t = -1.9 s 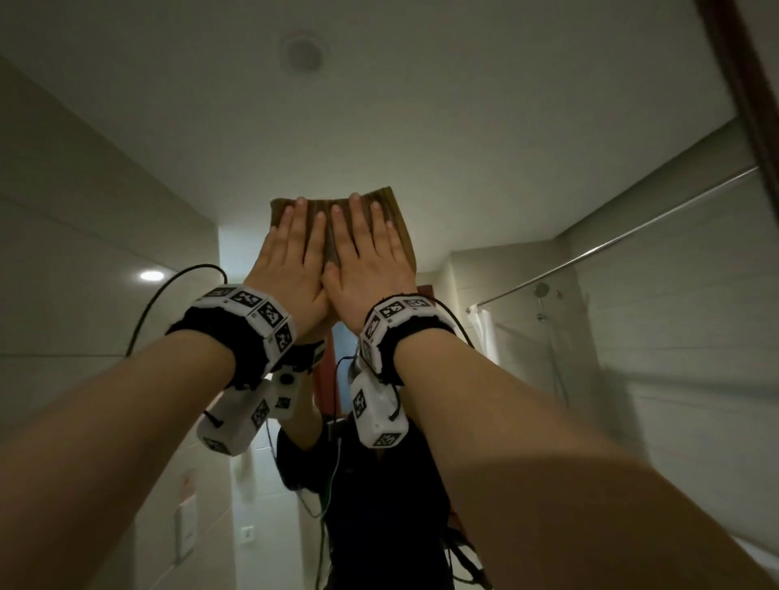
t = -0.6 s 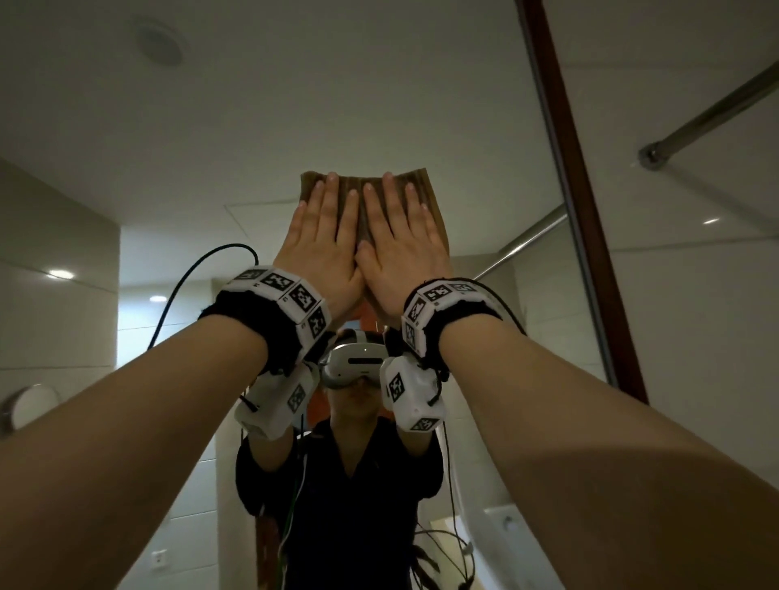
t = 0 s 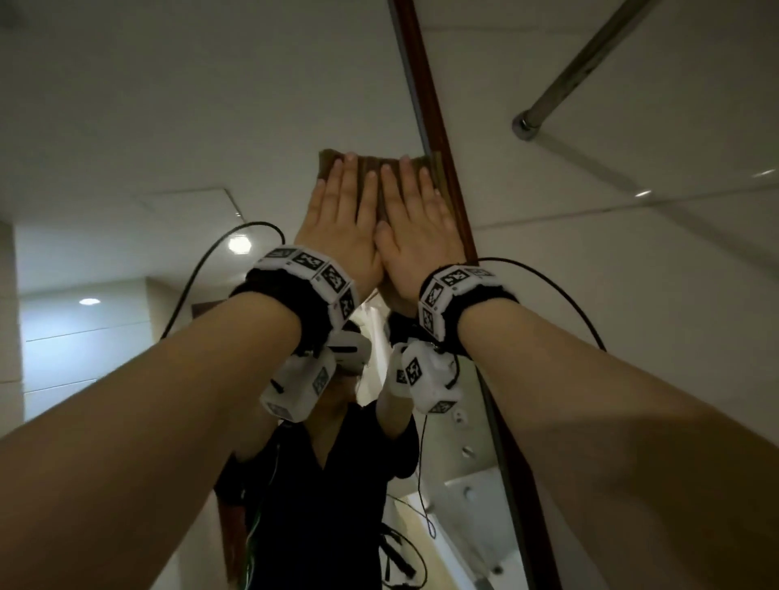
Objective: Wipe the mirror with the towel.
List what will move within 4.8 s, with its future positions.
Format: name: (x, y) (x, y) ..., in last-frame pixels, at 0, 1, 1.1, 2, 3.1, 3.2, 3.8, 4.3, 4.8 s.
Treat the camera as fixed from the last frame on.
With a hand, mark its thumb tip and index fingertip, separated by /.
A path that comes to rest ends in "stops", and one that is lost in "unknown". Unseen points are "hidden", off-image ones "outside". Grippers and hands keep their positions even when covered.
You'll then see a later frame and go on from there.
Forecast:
brown towel: (379, 197) (412, 359) (423, 409) outside outside outside outside outside outside
left hand: (383, 227)/(369, 172) (416, 402)/(396, 342) (427, 452)/(407, 388) outside outside outside outside outside unknown
right hand: (384, 221)/(390, 168) (418, 396)/(423, 335) (427, 445)/(433, 382) outside outside outside outside outside outside

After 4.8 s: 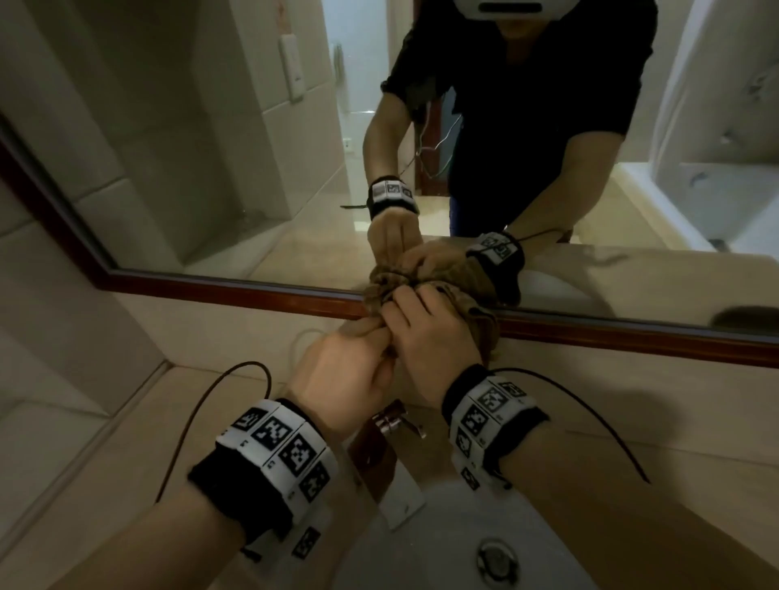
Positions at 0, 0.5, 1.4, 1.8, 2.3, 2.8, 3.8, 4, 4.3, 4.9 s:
brown towel: (428, 310) (437, 313) (359, 303) (221, 283) (155, 285) (132, 245) hidden hidden hidden hidden
left hand: (388, 365)/(393, 354) (432, 358)/(434, 314) (336, 310)/(347, 291) (207, 302)/(216, 279) (133, 288)/(135, 272) (113, 267)/(104, 233) unknown
right hand: (400, 320)/(395, 313) (454, 332)/(440, 301) (370, 353)/(354, 286) (203, 318)/(203, 267) (136, 326)/(157, 310) (123, 307)/(128, 252) unknown

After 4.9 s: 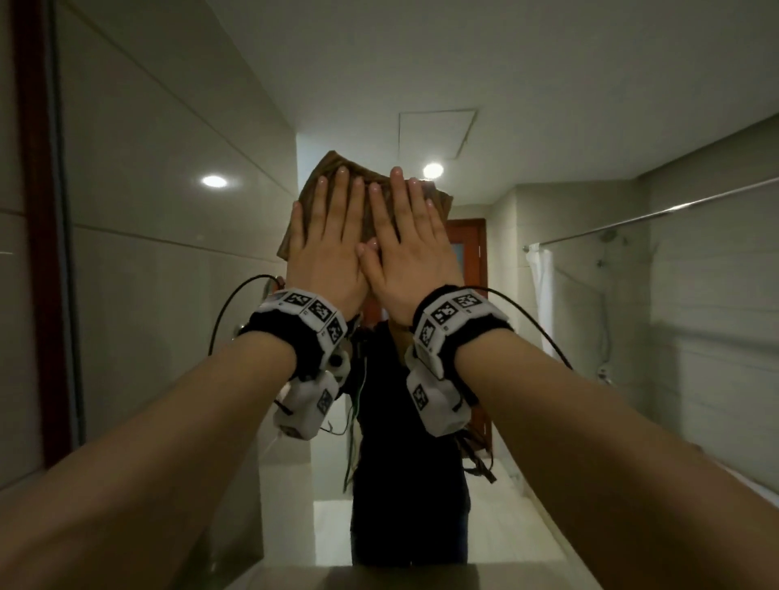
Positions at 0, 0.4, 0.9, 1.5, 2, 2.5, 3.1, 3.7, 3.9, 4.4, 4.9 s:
brown towel: (362, 213) (355, 299) (327, 521) outside (335, 464) (373, 185) (377, 153) (384, 197) (388, 245) (401, 461) outside
left hand: (372, 243)/(354, 184) (362, 324)/(345, 267) (331, 551)/(300, 494) outside (345, 496)/(311, 438) (391, 219)/(356, 151) (390, 184)/(366, 122) (395, 235)/(371, 170) (403, 283)/(373, 221) (411, 493)/(382, 441) outside
right hand: (367, 241)/(380, 188) (357, 326)/(370, 270) (323, 562)/(327, 495) outside (334, 495)/(338, 434) (375, 203)/(380, 147) (379, 171)/(384, 112) (383, 220)/(389, 164) (388, 270)/(393, 215) (399, 491)/(400, 432) outside

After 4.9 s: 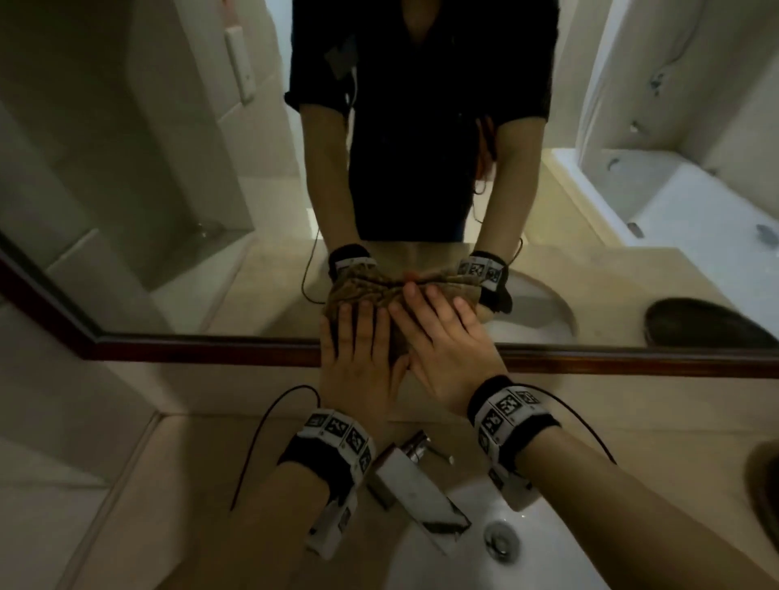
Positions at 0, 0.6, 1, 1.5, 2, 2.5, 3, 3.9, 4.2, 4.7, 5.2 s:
brown towel: (396, 314) (440, 186) hidden hidden hidden outside (476, 297) outside hidden hidden hidden
left hand: (407, 345)/(375, 303) (459, 236)/(407, 172) unknown
right hand: (408, 352)/(397, 297) (460, 248)/(449, 153) unknown

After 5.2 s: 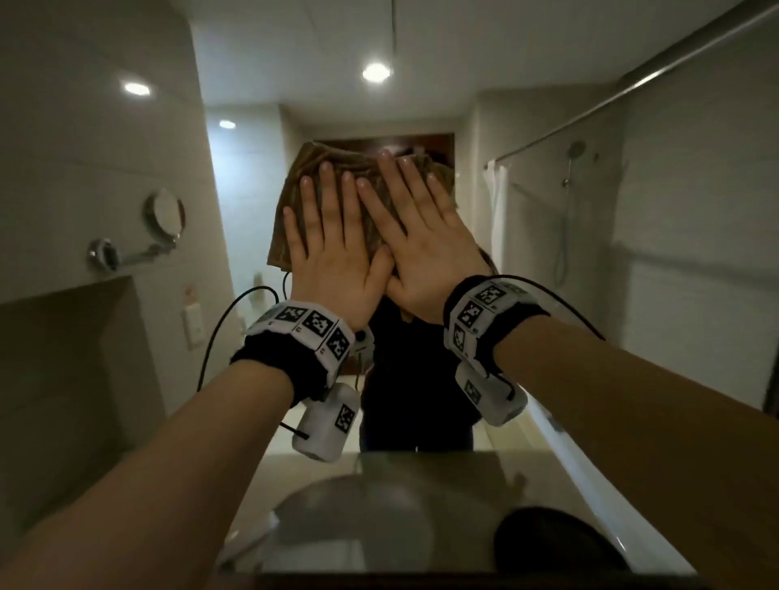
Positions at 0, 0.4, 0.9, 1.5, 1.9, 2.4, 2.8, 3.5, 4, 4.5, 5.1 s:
brown towel: (362, 209) (367, 462) (373, 555) (442, 425) (559, 232) (618, 53) (493, 6) outside outside outside (673, 360)
left hand: (389, 238)/(344, 177) (390, 493)/(350, 445) (395, 581)/(355, 538) (485, 447)/(431, 401) (608, 266)/(551, 204) (672, 86)/(610, 4) (515, 71)/outside outside outside outside (703, 402)/(687, 336)
right hand: (373, 255)/(367, 182) (382, 502)/(370, 447) (398, 588)/(374, 538) (478, 462)/(454, 405) (600, 281)/(585, 205) (633, 125)/(639, 8) (522, 63)/outside (761, 2)/outside (683, 17)/outside (775, 34)/outside (691, 409)/(700, 347)

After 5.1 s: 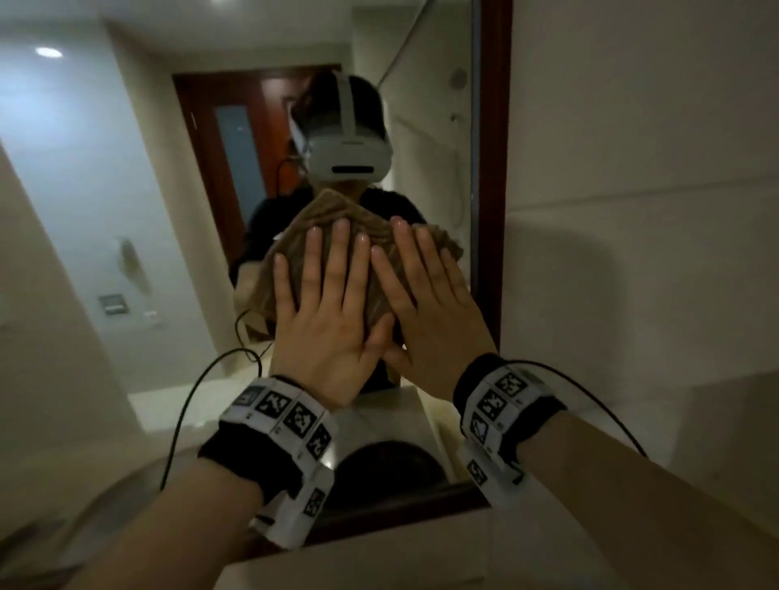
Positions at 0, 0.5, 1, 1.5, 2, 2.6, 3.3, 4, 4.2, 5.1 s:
brown towel: (353, 270) (407, 512) (402, 534) (217, 578) (192, 584) (201, 581) outside outside outside outside
left hand: (390, 314)/(361, 239) (415, 576)/(409, 507) (385, 531)/(397, 518) (187, 579)/(193, 560) (175, 579)/(183, 570) (191, 587)/(206, 557) outside outside outside outside
right hand: (379, 323)/(380, 251) (451, 555)/(430, 501) (426, 535)/(439, 572) (326, 519)/(302, 555) (259, 532)/(242, 563) (261, 532)/(251, 556) (73, 587)/outside (50, 585)/outside (48, 583)/outside outside

